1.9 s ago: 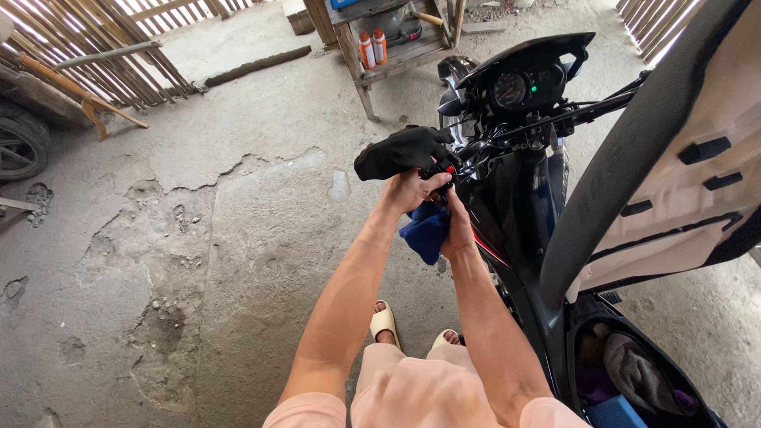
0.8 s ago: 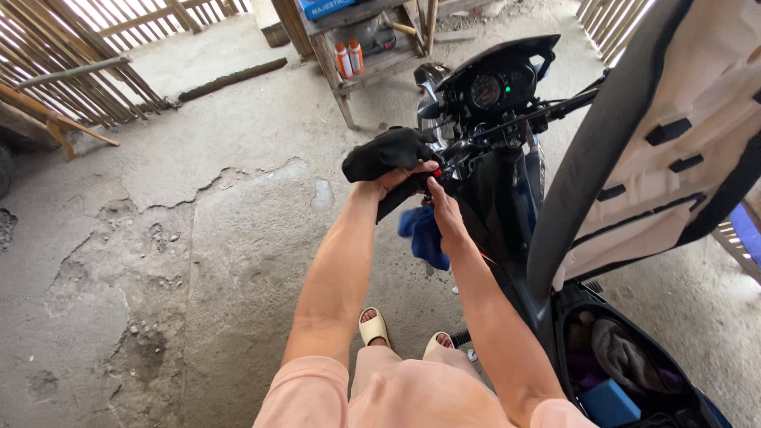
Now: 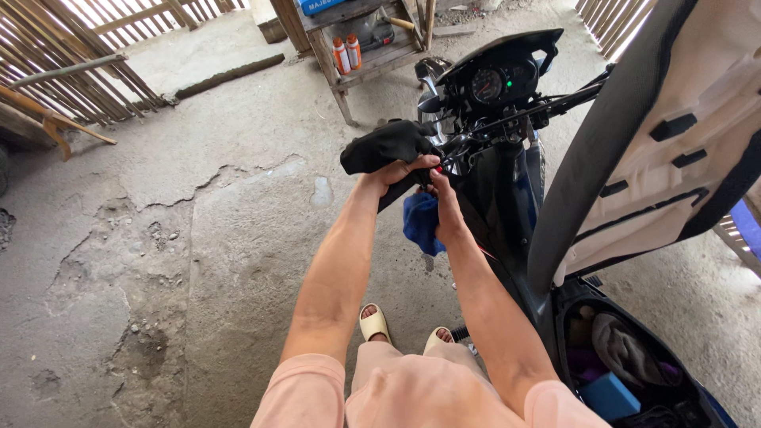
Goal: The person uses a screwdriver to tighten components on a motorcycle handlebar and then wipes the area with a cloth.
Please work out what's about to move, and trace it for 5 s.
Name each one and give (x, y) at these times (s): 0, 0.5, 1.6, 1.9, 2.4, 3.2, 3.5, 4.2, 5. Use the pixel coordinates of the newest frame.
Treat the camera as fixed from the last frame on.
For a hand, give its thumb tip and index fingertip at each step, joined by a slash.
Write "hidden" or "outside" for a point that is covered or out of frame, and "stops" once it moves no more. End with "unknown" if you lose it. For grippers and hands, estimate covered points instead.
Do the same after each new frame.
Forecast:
blue cloth: (421, 221) (430, 224) (421, 232) (423, 238) (415, 222) (412, 249) (457, 288) outside outside
left hand: (436, 161)/(434, 160) (435, 158)/(431, 157) (438, 160)/(434, 157) (435, 157)/(431, 155) (434, 154)/(435, 148) (385, 215)/(398, 225) (443, 263)/(465, 278) outside outside
right hand: (434, 171)/(421, 187) (442, 174)/(431, 185) (433, 190)/(430, 184) (431, 201)/(431, 191) (432, 185)/(431, 182) (441, 235)/(446, 223) (420, 283)/(451, 265) outside outside

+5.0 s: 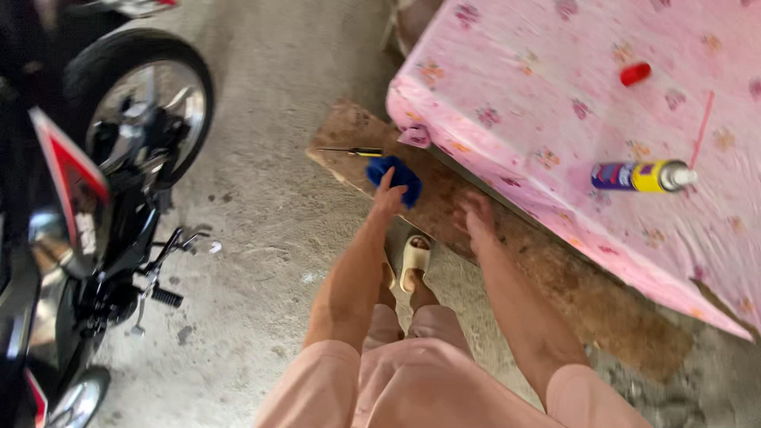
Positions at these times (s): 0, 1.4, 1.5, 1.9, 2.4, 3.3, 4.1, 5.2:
blue cloth: (395, 178) (490, 205) stops
yellow and purple spray can with red straw: (640, 176) (640, 176) (640, 176) (640, 176) (640, 176) hidden (670, 174) (675, 159)
left hand: (405, 180)/(396, 167) (512, 235)/(502, 228) (501, 229)/(497, 224) (481, 209)/(485, 204) (474, 205)/(478, 192) (528, 148)/(526, 139) (546, 155)/(544, 146) (526, 169)/(528, 156)
right hand: (465, 204)/(468, 196) (514, 232)/(511, 231) (506, 229)/(503, 229) (503, 207)/(498, 211) (499, 212)/(499, 202) (629, 169)/(674, 157) (638, 159)/(689, 130) (626, 148)/(661, 122)

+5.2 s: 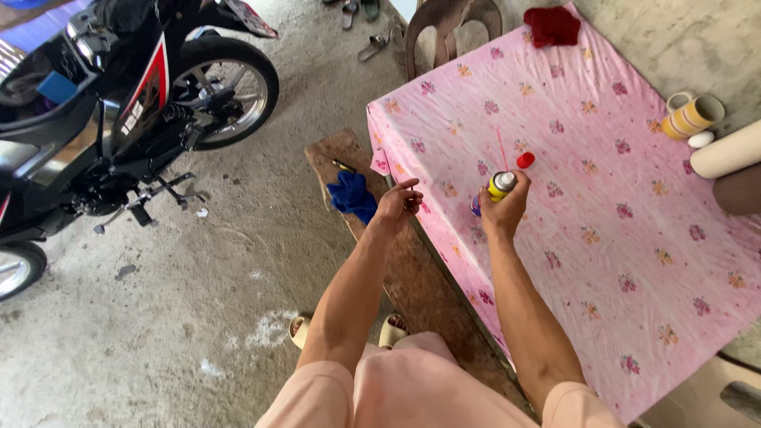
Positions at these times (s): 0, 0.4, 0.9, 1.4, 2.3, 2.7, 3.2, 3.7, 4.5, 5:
yellow and black screwdriver: (341, 165) (341, 165) (341, 165) (377, 181) (189, 198) (5, 223) outside outside outside outside
left hand: (411, 191)/(417, 182) (391, 190)/(397, 188) (347, 190)/(356, 194) (319, 193)/(323, 188) (156, 215)/(162, 216) (5, 241)/(20, 248) outside outside outside outside
right hand: (482, 189)/(511, 173) (484, 172)/(517, 155) (379, 164)/(383, 153) (380, 189)/(386, 181) (183, 204)/(182, 197) outside outside outside outside outside

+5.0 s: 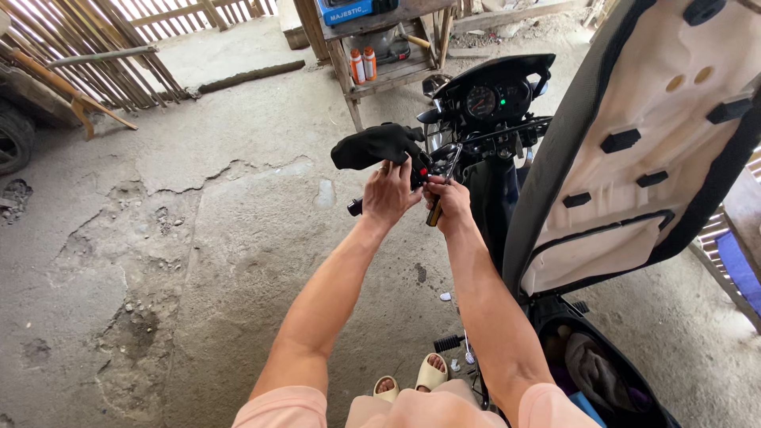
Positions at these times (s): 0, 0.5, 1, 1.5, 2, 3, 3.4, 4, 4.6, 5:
left hand: (422, 189)/(405, 153) (423, 189)/(407, 154) (423, 187)/(409, 151) (425, 189)/(420, 153) stops
right hand: (430, 182)/(431, 178) (425, 183)/(427, 181) (428, 179)/(431, 176) (434, 180)/(435, 175) (443, 185)/(443, 178) (439, 196)/(432, 193) (437, 199)/(431, 199) (429, 207)/(430, 196) (436, 202)/(432, 191) (444, 212)/(448, 206)

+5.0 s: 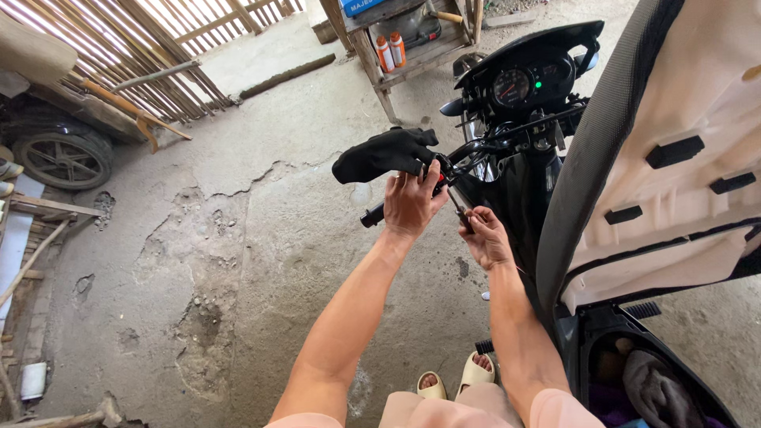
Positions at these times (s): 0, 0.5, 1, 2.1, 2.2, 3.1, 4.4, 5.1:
yellow and black screwdriver: (464, 219) (461, 210) (455, 213) (461, 210) (461, 208) (458, 211) (458, 207) (466, 239)
right hand: (474, 220)/(478, 213) (474, 207)/(463, 208) (467, 203)/(458, 206) (474, 207)/(463, 208) (472, 202)/(460, 205) (471, 210)/(458, 210) (469, 197)/(454, 209) (467, 216)/(469, 211)

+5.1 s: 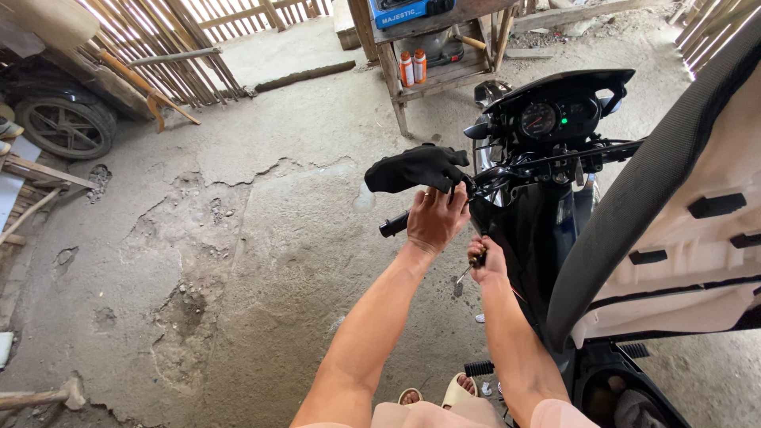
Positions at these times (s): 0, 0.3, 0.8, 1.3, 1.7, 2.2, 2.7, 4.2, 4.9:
yellow and black screwdriver: (478, 257) (475, 257) (476, 263) (473, 257) (474, 256) (474, 256) (473, 253) (485, 235) (481, 233)
left hand: (465, 201)/(461, 182) (469, 208)/(463, 179) (472, 207)/(452, 198) (470, 218)/(453, 193) (473, 217)/(454, 191) (468, 214)/(454, 197) (472, 199)/(459, 197) (475, 210)/(454, 179) (474, 207)/(453, 177)
right hand: (481, 235)/(483, 230) (483, 215)/(475, 212) (477, 212)/(476, 210) (483, 209)/(477, 213) (484, 209)/(478, 215) (485, 209)/(479, 215) (484, 214)/(481, 220) (505, 234)/(485, 231) (499, 228)/(479, 228)

